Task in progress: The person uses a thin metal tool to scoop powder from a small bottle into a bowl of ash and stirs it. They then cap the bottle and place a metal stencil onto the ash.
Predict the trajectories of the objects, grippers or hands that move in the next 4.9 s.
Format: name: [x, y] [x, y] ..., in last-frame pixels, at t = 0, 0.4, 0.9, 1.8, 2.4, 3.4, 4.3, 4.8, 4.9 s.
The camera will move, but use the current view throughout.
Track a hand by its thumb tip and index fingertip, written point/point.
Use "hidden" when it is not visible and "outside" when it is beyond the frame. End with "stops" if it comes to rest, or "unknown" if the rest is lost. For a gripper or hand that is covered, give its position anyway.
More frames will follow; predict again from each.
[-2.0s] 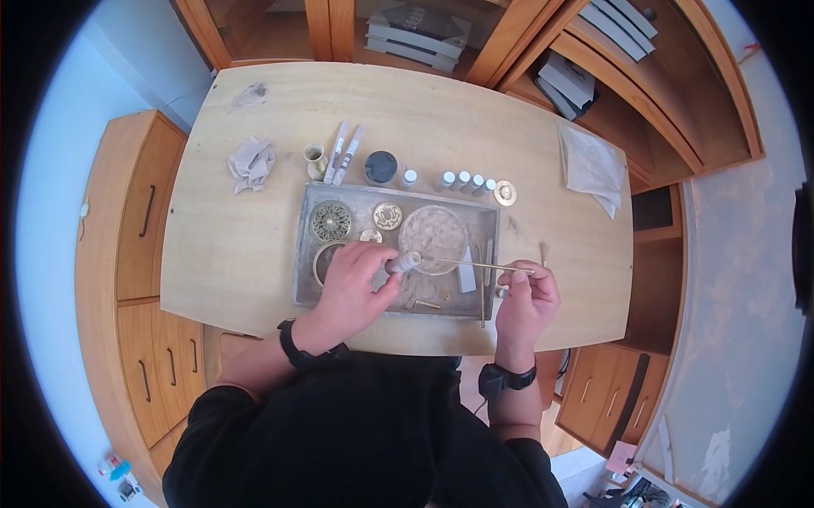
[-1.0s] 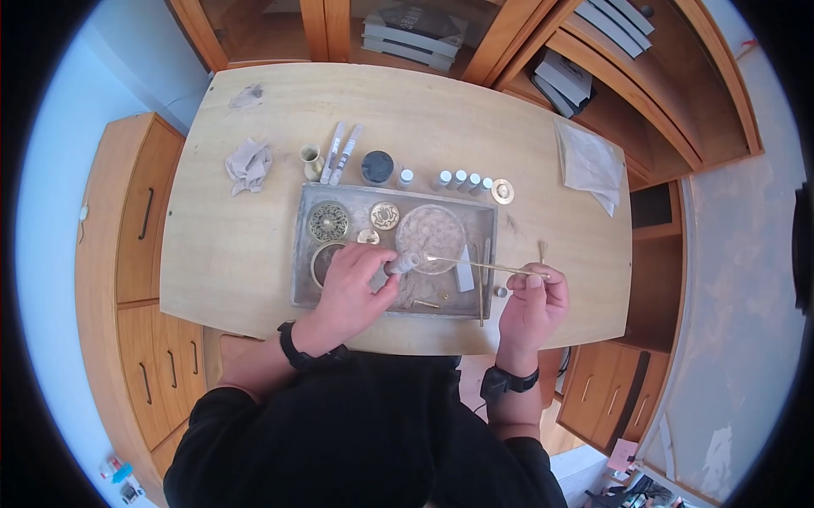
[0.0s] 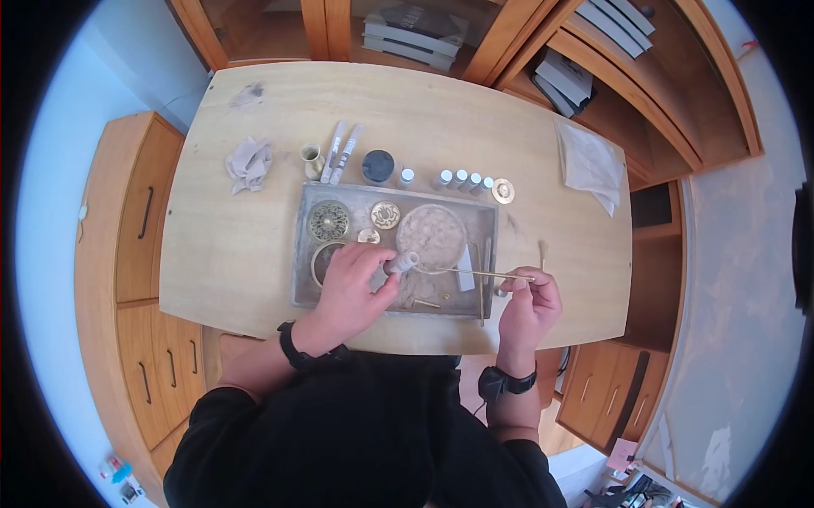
thin long brass spoon: [477, 272] [468, 268] [486, 262] [490, 264] [490, 271] [484, 269] [480, 273] [505, 259] [503, 260]
right hand: [517, 277]/[516, 274] [508, 273]/[507, 270] [532, 268]/[531, 265] [532, 272]/[533, 269] [527, 279]/[530, 276] [527, 274]/[527, 274] [521, 282]/[524, 280] [541, 272]/[542, 267] [541, 271]/[541, 268]

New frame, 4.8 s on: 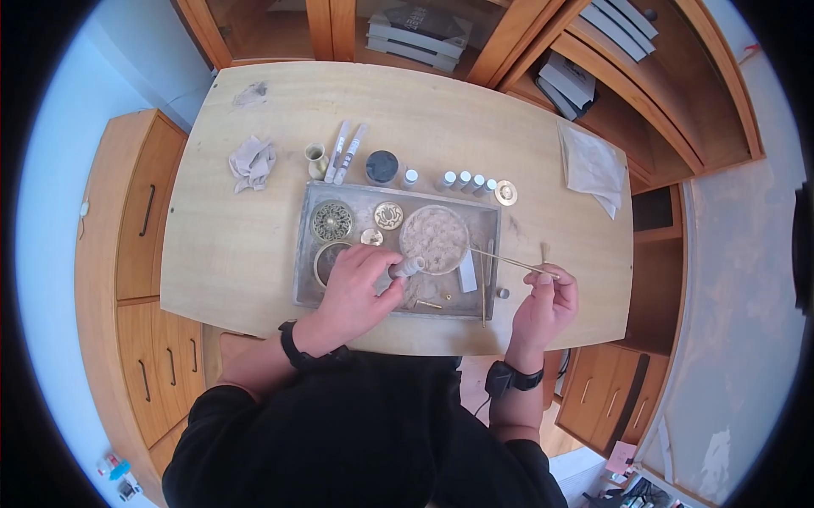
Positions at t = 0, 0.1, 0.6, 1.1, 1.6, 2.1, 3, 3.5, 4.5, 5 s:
thin long brass spoon: [507, 260] [506, 262] [494, 269] [481, 271] [477, 265] [485, 269] [493, 273] [493, 272] [473, 272] [462, 259]
right hand: [544, 274]/[544, 269] [543, 273]/[543, 270] [536, 274]/[535, 272] [520, 274]/[520, 273] [518, 271]/[517, 269] [527, 276]/[529, 274] [533, 279]/[532, 276] [533, 280]/[533, 277] [511, 278]/[510, 275] [501, 268]/[498, 266]

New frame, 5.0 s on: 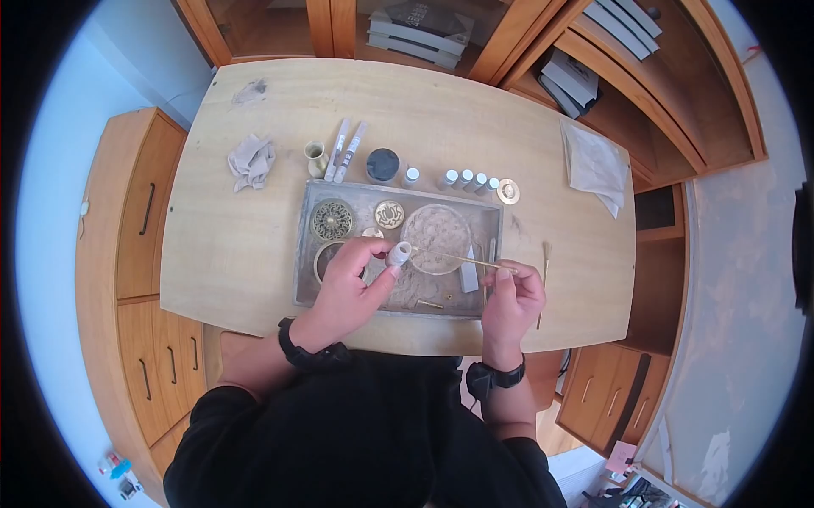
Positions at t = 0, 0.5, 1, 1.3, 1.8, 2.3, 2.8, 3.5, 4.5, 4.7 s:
thin long brass spoon: [463, 259] [477, 254] [480, 272] [480, 277] [511, 261] [500, 271] [498, 278] [492, 287] [471, 263] [483, 266]
right hand: [502, 268]/[500, 266] [522, 266]/[521, 263] [524, 285]/[527, 283] [520, 292]/[525, 288] [532, 279]/[537, 274] [523, 289]/[526, 285] [526, 297]/[531, 295] [522, 299]/[527, 298] [512, 277]/[513, 278] [526, 280]/[528, 282]

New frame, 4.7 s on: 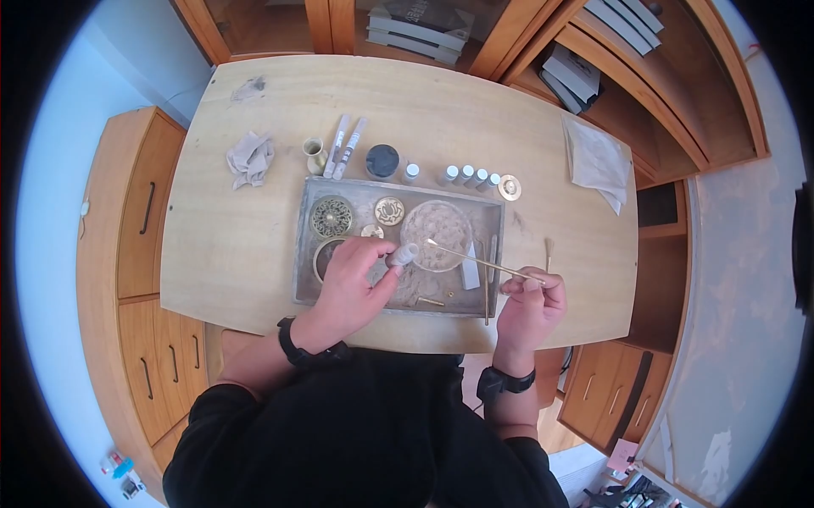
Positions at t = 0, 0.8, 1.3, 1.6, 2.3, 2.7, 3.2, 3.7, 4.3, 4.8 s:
thin long brass spoon: [485, 263] [479, 281] [475, 274] [470, 273] [476, 271] [488, 273] [480, 279] [479, 261] [471, 269] [470, 267]
right hand: [528, 278]/[530, 279] [517, 300]/[523, 299] [517, 285]/[520, 285] [506, 282]/[509, 282] [517, 283]/[519, 285] [531, 288]/[534, 287] [518, 298]/[524, 295] [519, 280]/[522, 278] [500, 280]/[503, 279] [502, 277]/[503, 276]

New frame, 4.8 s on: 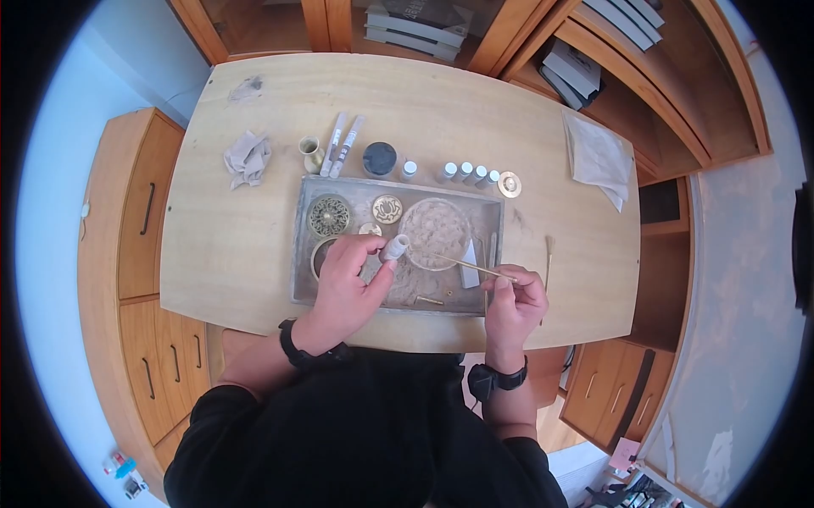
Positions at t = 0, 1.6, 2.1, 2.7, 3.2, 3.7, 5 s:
thin long brass spoon: [468, 265] [498, 256] [501, 253] [502, 258] [497, 258] [487, 268] [492, 257]
right hand: [501, 276]/[502, 274] [538, 279]/[540, 277] [533, 275]/[536, 272] [540, 277]/[540, 275] [537, 276]/[537, 275] [533, 284]/[536, 282] [530, 270]/[530, 267]

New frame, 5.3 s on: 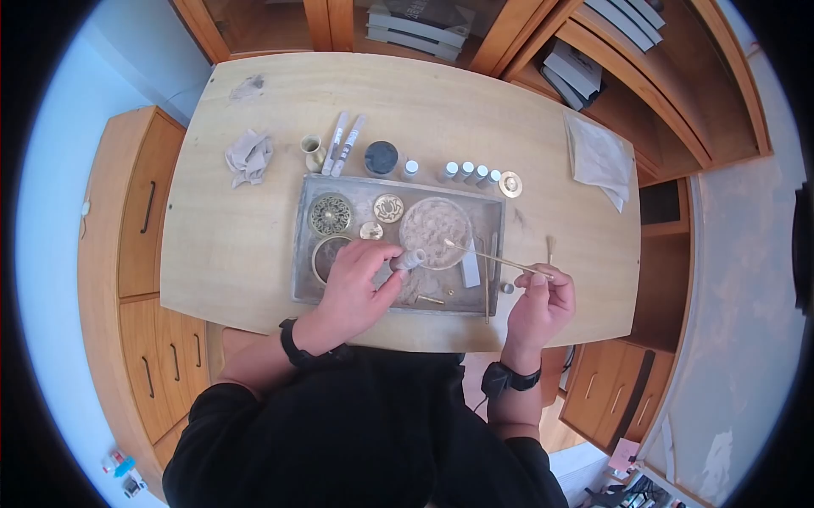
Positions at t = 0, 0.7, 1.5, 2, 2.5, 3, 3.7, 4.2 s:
thin long brass spoon: [497, 259] [486, 267] [485, 262] [493, 265] [486, 269] [483, 274] [482, 266] [478, 265]
right hand: [539, 273]/[539, 270] [536, 274]/[536, 272] [527, 269]/[528, 265] [538, 272]/[537, 270] [533, 277]/[535, 273] [526, 287]/[530, 282] [520, 269]/[521, 268] [520, 269]/[519, 267]

